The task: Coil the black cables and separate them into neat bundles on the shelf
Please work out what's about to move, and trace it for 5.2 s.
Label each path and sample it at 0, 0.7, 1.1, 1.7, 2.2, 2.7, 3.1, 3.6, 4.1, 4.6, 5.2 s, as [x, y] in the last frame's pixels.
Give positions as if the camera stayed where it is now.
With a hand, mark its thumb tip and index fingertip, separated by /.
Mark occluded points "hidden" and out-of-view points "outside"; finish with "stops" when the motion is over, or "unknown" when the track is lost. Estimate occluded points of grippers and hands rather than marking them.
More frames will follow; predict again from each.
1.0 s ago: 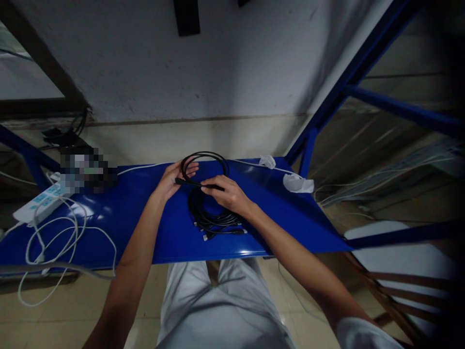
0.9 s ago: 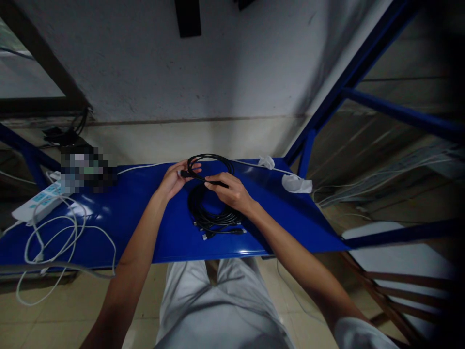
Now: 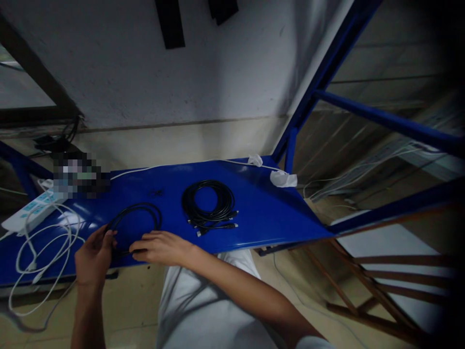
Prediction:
small black twist tie: [155, 193] hidden hidden [157, 189] [164, 183] [163, 179] [206, 173] [206, 171] [203, 174] stops
left hand: [113, 229]/[109, 226] [156, 197]/[161, 189] [158, 193]/[159, 193] [160, 188]/[159, 188] [167, 187]/[161, 186] [165, 181]/[160, 177] [210, 177]/[206, 168] [206, 168]/[203, 167] [201, 168]/[200, 167] [207, 175]/[206, 170] [205, 173]/[204, 169]
right hand: [140, 257]/[137, 258] [206, 189]/[204, 179] [206, 182]/[203, 180] [208, 181]/[204, 175] [208, 181]/[202, 173] [208, 181]/[203, 174] [208, 176]/[205, 173] [211, 168]/[213, 174] [207, 173]/[207, 181] [207, 172]/[206, 178] [206, 175]/[204, 177]

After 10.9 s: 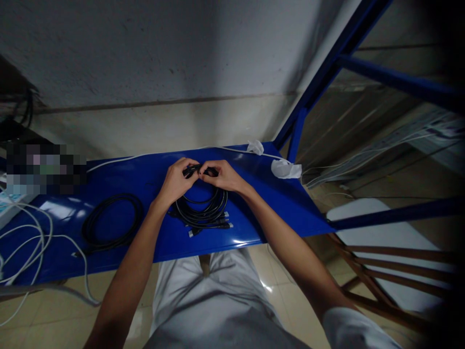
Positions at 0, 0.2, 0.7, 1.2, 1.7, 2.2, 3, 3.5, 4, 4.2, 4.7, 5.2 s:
right hand: [201, 177]/[200, 177] [199, 173]/[200, 173] [198, 171]/[204, 164] [198, 171]/[202, 170] [200, 171]/[200, 169] [200, 174]/[200, 165] [200, 171]/[198, 168] stops

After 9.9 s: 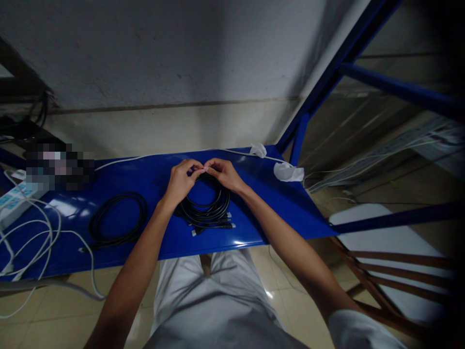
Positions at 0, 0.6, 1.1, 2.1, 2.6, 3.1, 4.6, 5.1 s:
coiled black cable: [204, 198] [204, 197] [203, 197] [187, 186] [158, 180] [176, 167] [125, 210] [116, 219]
small black twist tie: [204, 169] [202, 171] [201, 170] [178, 154] [129, 154] [142, 122] [121, 174] [116, 196]
left hand: [205, 169]/[204, 170] [204, 169]/[203, 168] [202, 169]/[201, 169] [161, 185]/[160, 175] [153, 197]/[158, 194] [190, 209]/[182, 190] [88, 252]/[101, 240] unknown
right hand: [203, 167]/[204, 169] [201, 173]/[202, 173] [202, 173]/[200, 173] [179, 155]/[178, 155] [134, 149]/[128, 154] [153, 116]/[138, 131] [117, 176]/[117, 173] [119, 197]/[115, 200]

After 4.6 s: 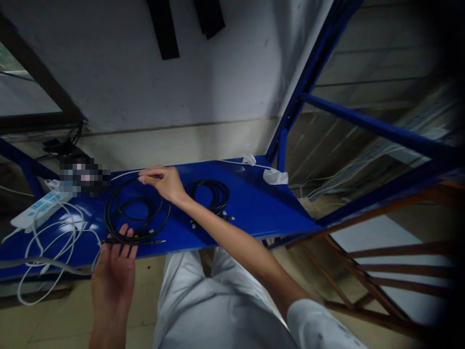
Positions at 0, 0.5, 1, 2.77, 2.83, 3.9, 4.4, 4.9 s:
coiled black cable: [137, 209] [127, 222] [131, 218] [142, 212] stops
small black twist tie: [139, 177] [129, 199] hidden hidden hidden hidden hidden hidden
right hand: [136, 178]/[136, 176] [132, 201]/[129, 202] [145, 204]/[142, 191] [211, 211]/[210, 201] [207, 212]/[206, 203] [213, 215]/[215, 207] [212, 210]/[219, 201] [209, 206]/[217, 200]

